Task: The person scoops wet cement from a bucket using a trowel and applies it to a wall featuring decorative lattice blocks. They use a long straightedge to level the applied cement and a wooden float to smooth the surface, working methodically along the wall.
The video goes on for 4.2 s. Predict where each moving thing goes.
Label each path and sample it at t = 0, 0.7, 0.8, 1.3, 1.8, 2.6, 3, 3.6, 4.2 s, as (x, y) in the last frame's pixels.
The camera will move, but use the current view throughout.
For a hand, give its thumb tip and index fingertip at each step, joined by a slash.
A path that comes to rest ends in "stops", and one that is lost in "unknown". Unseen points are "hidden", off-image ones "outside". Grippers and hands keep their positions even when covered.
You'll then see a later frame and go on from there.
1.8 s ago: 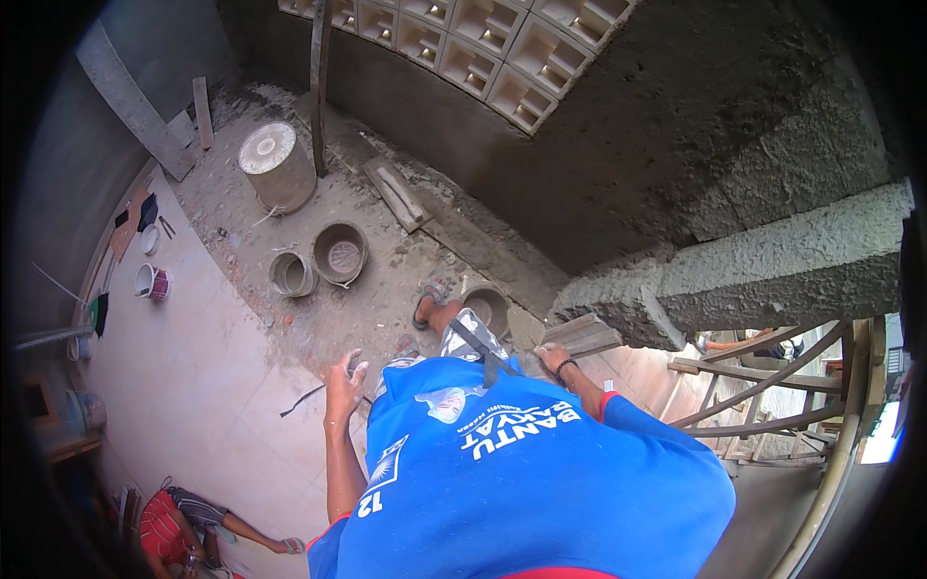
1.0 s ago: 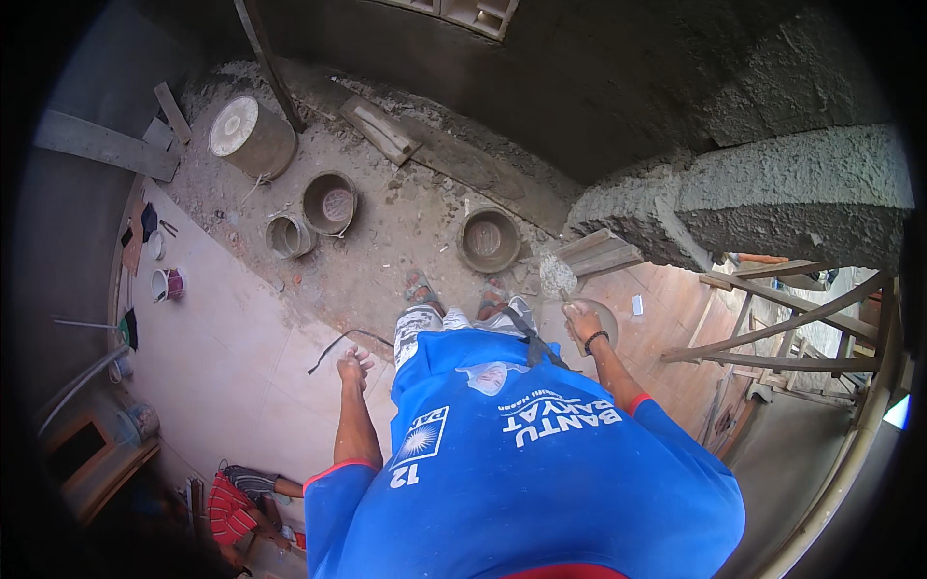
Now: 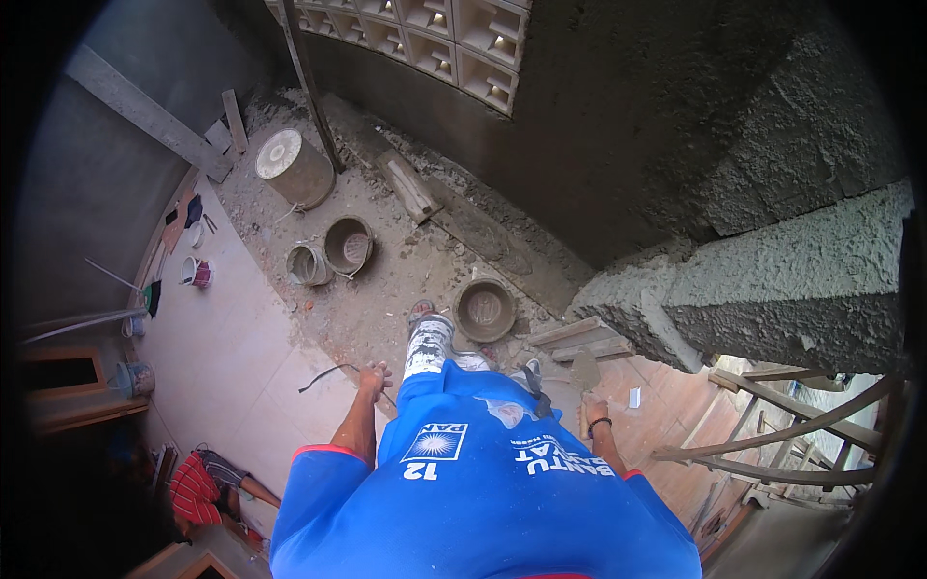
pointed metal trowel: (585, 378) (544, 387) (535, 386) (510, 396) (479, 253) (488, 275) (486, 261) (512, 266) (517, 244)
rectangular wooden float: (408, 187) (408, 187) (408, 187) (405, 189) (421, 200) (467, 253) (460, 261) (454, 253) (454, 239)
left hand: (383, 363)/(379, 364) (411, 249)/(410, 250) (411, 231)/(408, 231) (413, 203)/(406, 203) (412, 200)/(415, 201) (452, 258)/(458, 261) (444, 268)/(452, 269) (448, 260)/(446, 259) (446, 255)/(446, 258)
right hand: (585, 395)/(582, 402) (547, 402)/(548, 413) (536, 401)/(536, 412) (504, 409)/(504, 414) (474, 272)/(481, 267) (506, 294)/(510, 284) (502, 277)/(504, 268) (523, 288)/(531, 280) (519, 267)/(528, 267)

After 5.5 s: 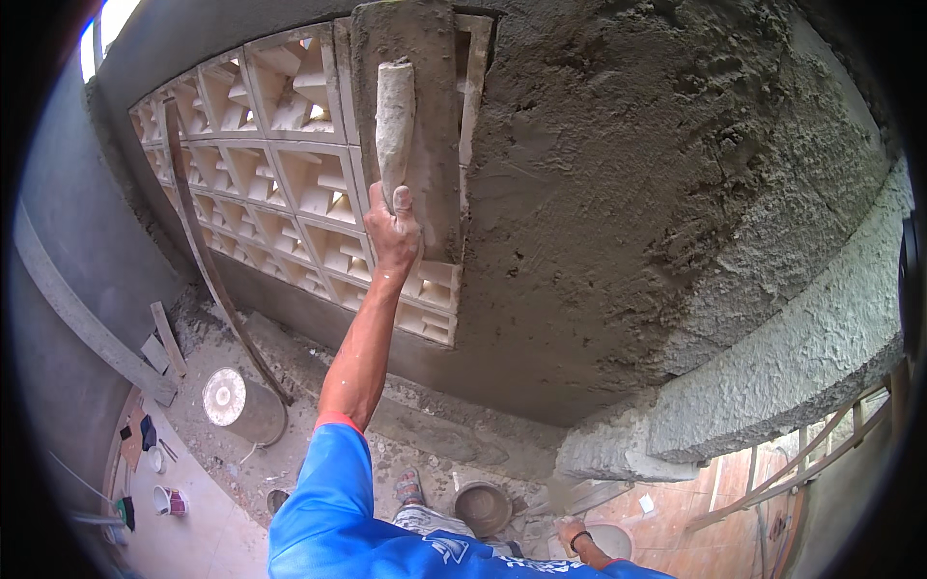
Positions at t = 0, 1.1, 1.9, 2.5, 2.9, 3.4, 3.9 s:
pointed metal trowel: (561, 502) (565, 489) (567, 496) (574, 504) (574, 519) (563, 498) (528, 473)
rectangular wooden float: (404, 133) (477, 129) (496, 68) (472, 238) (460, 253) (467, 250) (462, 324)
left hand: (408, 187)/(397, 190) (477, 187)/(448, 183) (503, 89)/(466, 89) (470, 292)/(452, 284) (467, 304)/(451, 295) (471, 271)/(449, 266) (466, 358)/(454, 353)
right hand: (553, 524)/(556, 529) (557, 512)/(560, 519) (559, 517)/(564, 520) (568, 527)/(570, 535) (566, 537)/(570, 545) (557, 521)/(559, 524) (530, 485)/(535, 486)

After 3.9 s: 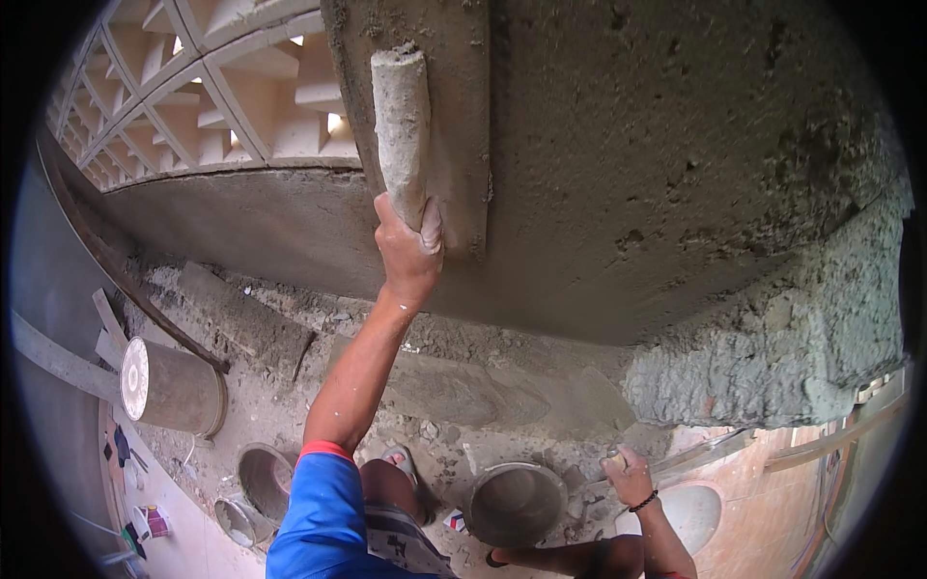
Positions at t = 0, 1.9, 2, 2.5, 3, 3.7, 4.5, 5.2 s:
pointed metal trowel: (597, 440) (590, 394) (591, 392) (589, 405) (586, 393) (615, 400) (651, 393) (651, 387)
rectangular wooden float: (413, 116) outside (588, 70) (427, 9) outside (517, 216) (680, 238) (549, 187)
left hand: (437, 197)/(407, 195) (582, 11)/(517, 10) (586, 132)/(542, 106) (430, 12)/(391, 19) outside (529, 269)/(507, 255) (662, 290)/(651, 274) (535, 252)/(518, 236)
right hand: (605, 465)/(612, 462) (586, 443)/(599, 427) (587, 444)/(600, 427) (586, 453)/(599, 434) (587, 441)/(598, 423) (606, 452)/(619, 435) (634, 443)/(649, 431) (632, 439)/(646, 427)

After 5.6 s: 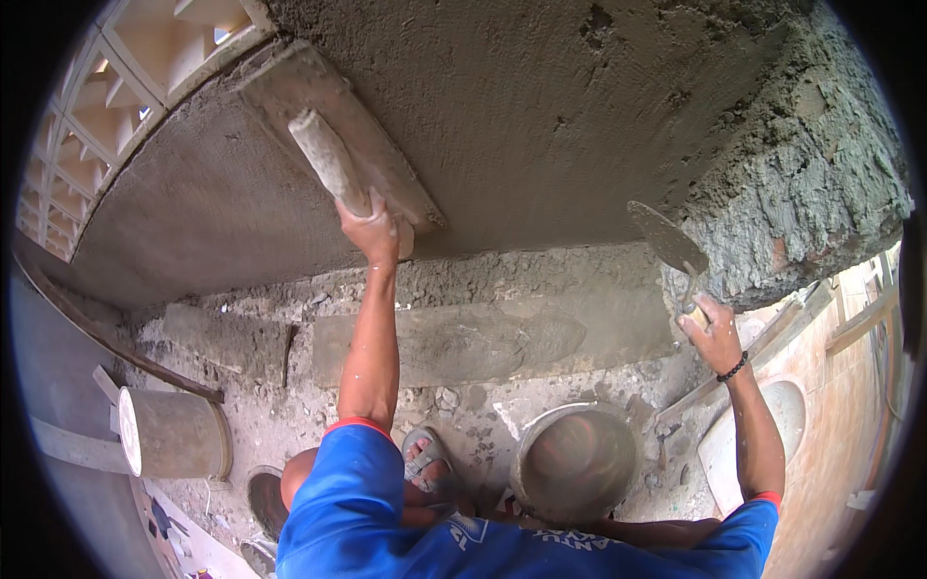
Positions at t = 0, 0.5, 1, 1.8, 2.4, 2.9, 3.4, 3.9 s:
pointed metal trowel: (676, 249) (666, 263) (677, 260) (708, 285) (719, 293) (717, 301) (726, 305) (724, 307)
rectangular wooden float: (340, 149) (389, 199) (455, 102) (506, 101) (554, 116) (548, 179) (614, 134) (599, 164)
left hand: (376, 185)/(357, 185) (417, 232)/(402, 229) (484, 153)/(460, 152) (543, 122)/(515, 113) (584, 141)/(552, 125) (574, 218)/(551, 212) (665, 122)/(626, 96) (631, 206)/(602, 190)
right hand: (683, 324)/(693, 305) (674, 333)/(679, 317) (683, 329)/(689, 317) (707, 352)/(716, 338) (713, 359)/(724, 344) (714, 369)/(723, 354) stops

